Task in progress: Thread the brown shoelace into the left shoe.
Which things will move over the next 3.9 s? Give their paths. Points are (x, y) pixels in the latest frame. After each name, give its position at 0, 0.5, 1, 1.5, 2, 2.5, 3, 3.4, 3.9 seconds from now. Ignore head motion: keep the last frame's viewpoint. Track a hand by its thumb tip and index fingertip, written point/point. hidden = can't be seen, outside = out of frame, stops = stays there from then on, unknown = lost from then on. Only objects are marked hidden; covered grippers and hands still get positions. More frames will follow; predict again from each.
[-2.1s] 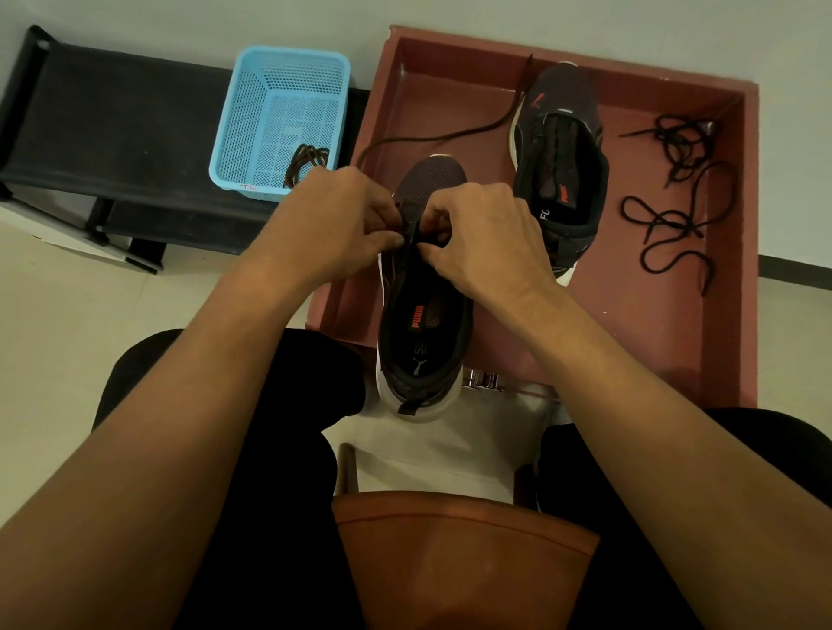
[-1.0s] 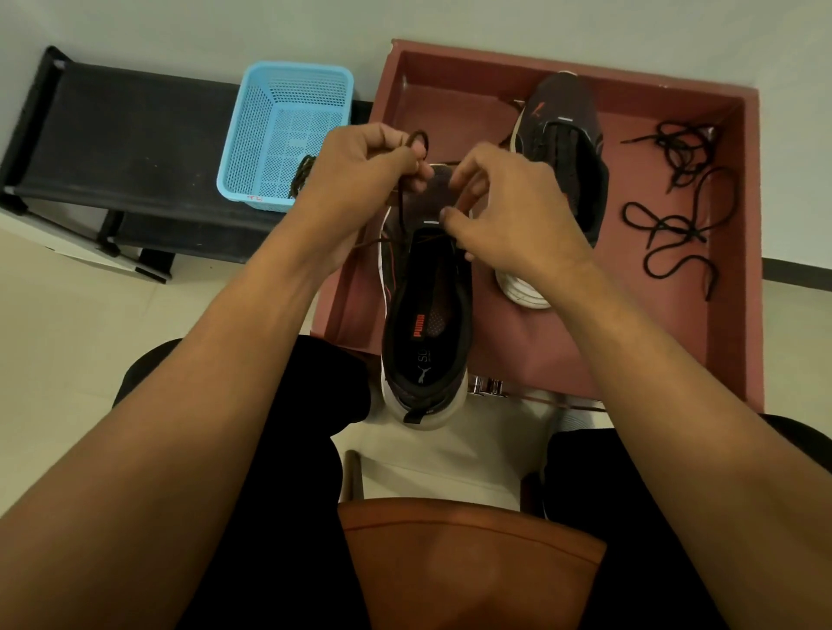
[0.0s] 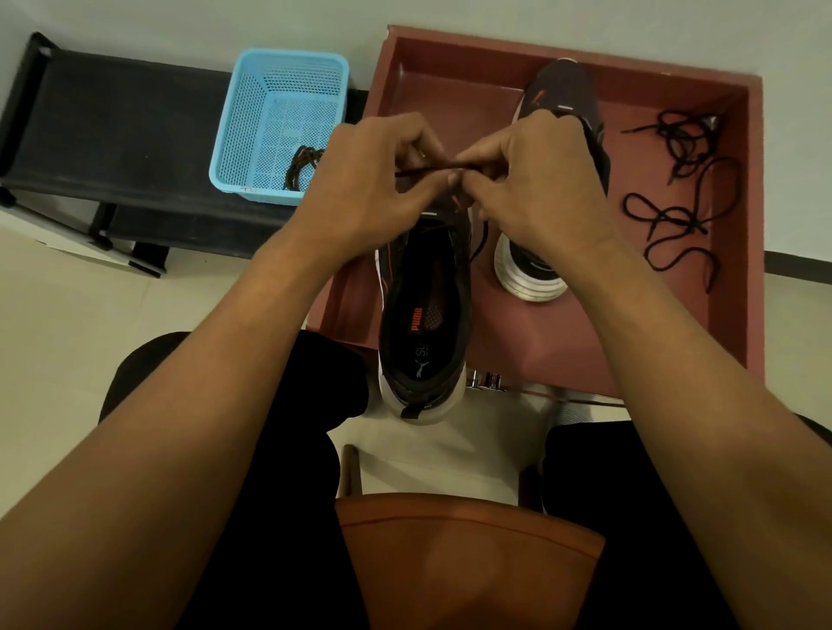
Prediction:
dark Puma sneaker with white sole: (424, 290) (424, 290) (424, 290) (424, 290) (424, 290) (425, 290) (414, 288) (406, 291) (406, 291)
brown shoelace: (445, 168) (448, 171) (427, 177) (432, 181) (442, 203) (443, 233) (438, 233) (437, 235) (440, 239)
left hand: (456, 165)/(440, 169) (446, 146)/(433, 154) (402, 169)/(408, 165) (413, 170)/(417, 166) (434, 201)/(432, 196) (438, 233)/(432, 227) (436, 229)/(430, 227) (428, 231)/(425, 227) (436, 235)/(431, 222)
right hand: (451, 166)/(443, 160) (444, 175)/(440, 178) (448, 173)/(459, 168) (445, 187)/(447, 180) (465, 178)/(470, 189) (443, 247)/(456, 235) (445, 240)/(448, 234) (451, 241)/(439, 242) (450, 240)/(440, 237)

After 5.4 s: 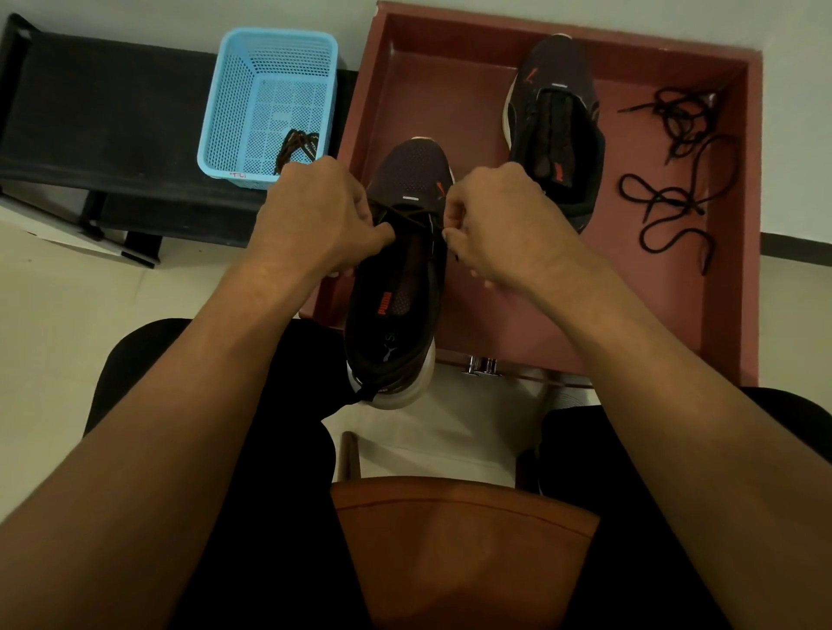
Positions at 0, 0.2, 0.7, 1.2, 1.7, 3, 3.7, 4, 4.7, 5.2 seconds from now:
dark Puma sneaker with white sole: (399, 273) (397, 274) (396, 275) (400, 270) (400, 272) (398, 271) (394, 272) (399, 267) (413, 254) (412, 256)
brown shoelace: (422, 223) (435, 231) (420, 224) (437, 225) (444, 239) (445, 240) (440, 242) (445, 234) (439, 202) (478, 273)
left hand: (392, 222)/(365, 234) (382, 221)/(362, 232) (389, 229)/(364, 232) (382, 223)/(365, 225) (376, 221)/(363, 227) (377, 224)/(360, 227) (374, 219)/(357, 226) (374, 214)/(362, 221) (393, 179)/(371, 210) (404, 156)/(385, 178)
right hand: (450, 225)/(455, 227) (487, 286)/(483, 273) (437, 221)/(442, 222) (461, 254)/(469, 245) (491, 289)/(486, 268) (481, 262)/(481, 250) (471, 259)/(466, 233) (466, 253)/(471, 243) (458, 210)/(470, 219) (441, 172)/(454, 209)

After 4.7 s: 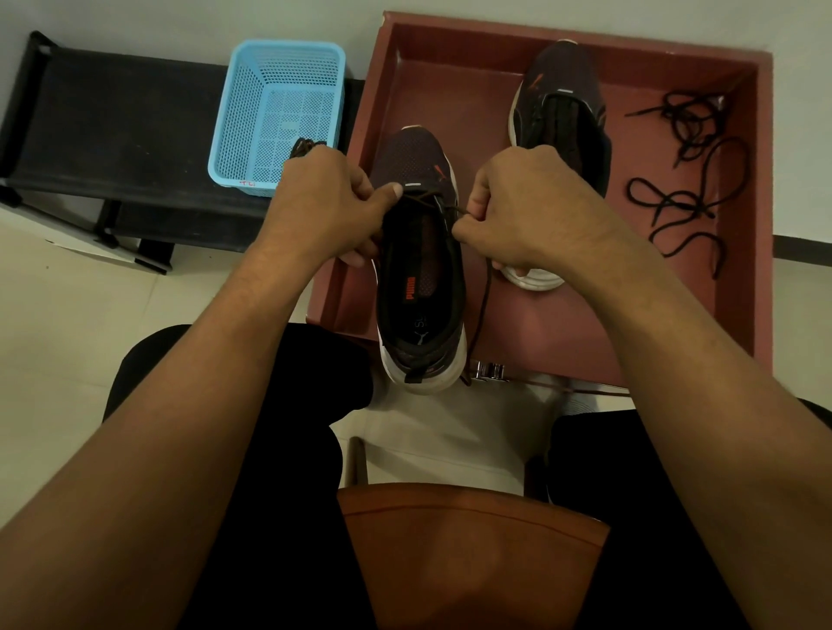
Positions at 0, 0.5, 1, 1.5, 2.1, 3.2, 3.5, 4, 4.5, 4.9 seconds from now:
brown shoelace: (445, 208) (484, 278) (484, 195) (414, 142) (453, 66) (479, 112) (483, 111) (445, 129) (433, 141) (431, 138)
left hand: (399, 185)/(377, 216) (409, 163)/(391, 185) (472, 200)/(479, 223) (395, 112)/(415, 129) (380, 141)/(376, 164) (380, 220)/(378, 224) (374, 225)/(380, 227) (373, 229)/(380, 228) (372, 227)/(380, 227) (375, 216)/(383, 226)
right hand: (464, 216)/(476, 224) (446, 179)/(460, 215) (483, 116)/(476, 109) (446, 149)/(442, 177) (467, 114)/(462, 158) (460, 157)/(452, 152) (460, 149)/(448, 148) (399, 214)/(402, 201) (393, 218)/(395, 211) (388, 230)/(401, 205)

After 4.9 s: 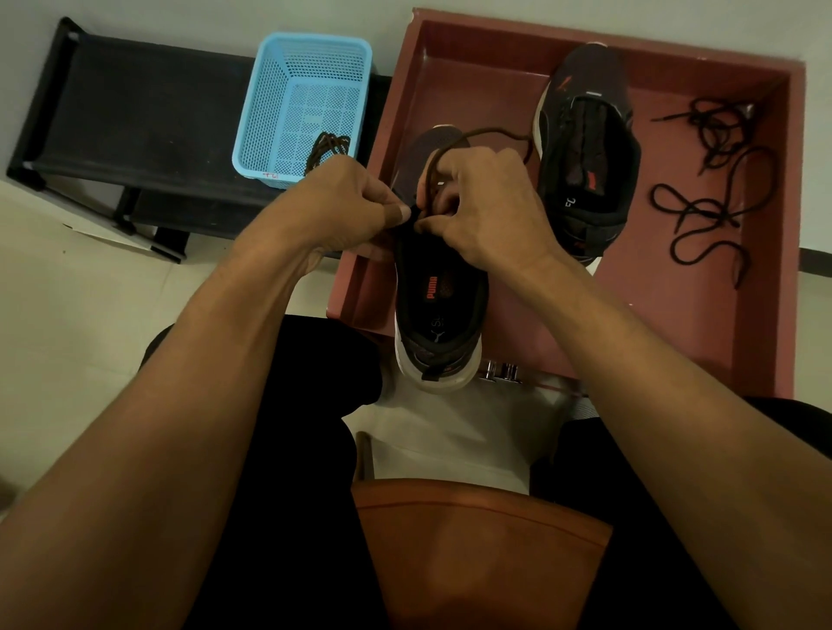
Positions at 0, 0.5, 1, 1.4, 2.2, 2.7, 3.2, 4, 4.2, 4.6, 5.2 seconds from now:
brown shoelace: (460, 138) (454, 143) (393, 207) (432, 203) (404, 212) (407, 209) (434, 206) (421, 210) (427, 204) (415, 208) (410, 189)
left hand: (401, 213)/(408, 223) (399, 219)/(398, 221) (387, 217)/(380, 196) (414, 209)/(412, 207) (357, 211)/(348, 202) (371, 200)/(364, 193) (404, 210)/(401, 204) (391, 213)/(393, 209) (400, 217)/(402, 217) (395, 207)/(386, 207) (423, 99)/(431, 118)
right hand: (412, 227)/(427, 203) (427, 229)/(434, 201) (436, 232)/(444, 203) (458, 224)/(482, 209) (465, 227)/(482, 204) (466, 226)/(484, 204) (466, 229)/(483, 205) (470, 227)/(485, 206) (470, 227)/(483, 204) (467, 222)/(480, 203) (414, 204)/(413, 191)

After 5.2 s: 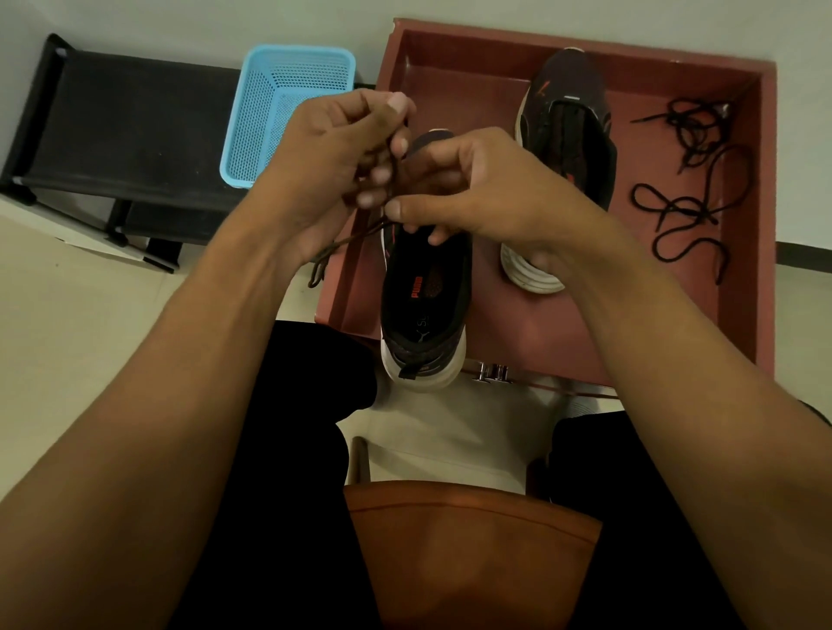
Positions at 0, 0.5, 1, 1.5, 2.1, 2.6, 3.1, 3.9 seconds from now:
brown shoelace: (389, 195) (388, 173) (446, 176) (451, 176) (446, 201) (449, 214) (453, 213) (457, 213)
left hand: (398, 107)/(407, 126) (343, 131)/(351, 150) (436, 163)/(432, 133) (450, 181)/(452, 163) (439, 195)/(431, 193) (443, 219)/(438, 216) (448, 219)/(442, 215) (451, 224)/(448, 207)
right hand: (393, 210)/(393, 197) (449, 155)/(458, 165) (454, 169)/(463, 167) (453, 164)/(467, 162) (472, 150)/(489, 180) (457, 235)/(462, 199) (459, 235)/(459, 198) (470, 220)/(475, 218)

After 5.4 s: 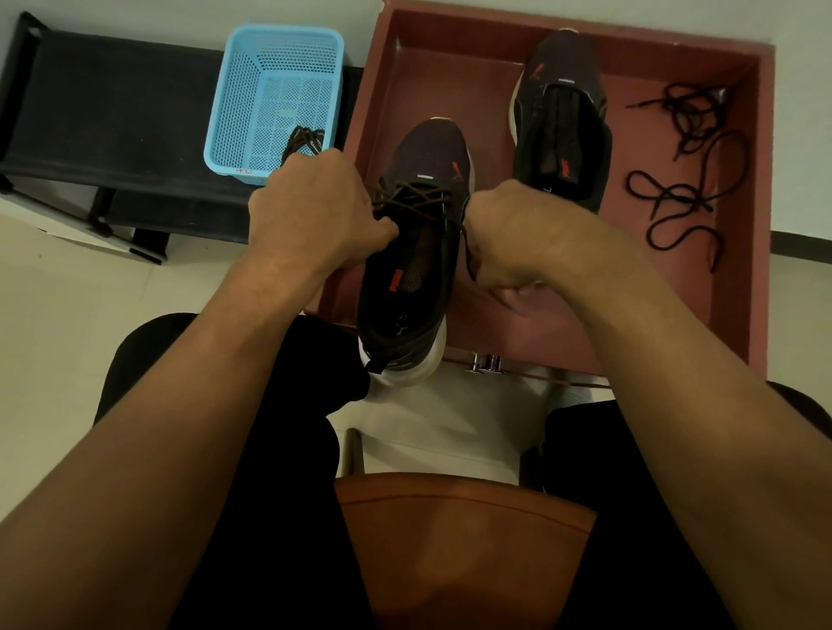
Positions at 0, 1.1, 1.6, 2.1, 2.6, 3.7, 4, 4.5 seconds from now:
brown shoelace: (439, 208) (462, 234) (451, 215) (458, 223) (466, 231) (453, 166) (402, 185) (458, 125)
left hand: (392, 217)/(354, 212) (398, 220)/(361, 220) (395, 214)/(358, 216) (393, 213)/(358, 225) (391, 204)/(365, 223) (436, 170)/(439, 196) (388, 103)/(407, 130) (394, 185)/(369, 208)
right hand: (491, 268)/(492, 258) (485, 248)/(492, 240) (457, 209)/(461, 214) unknown

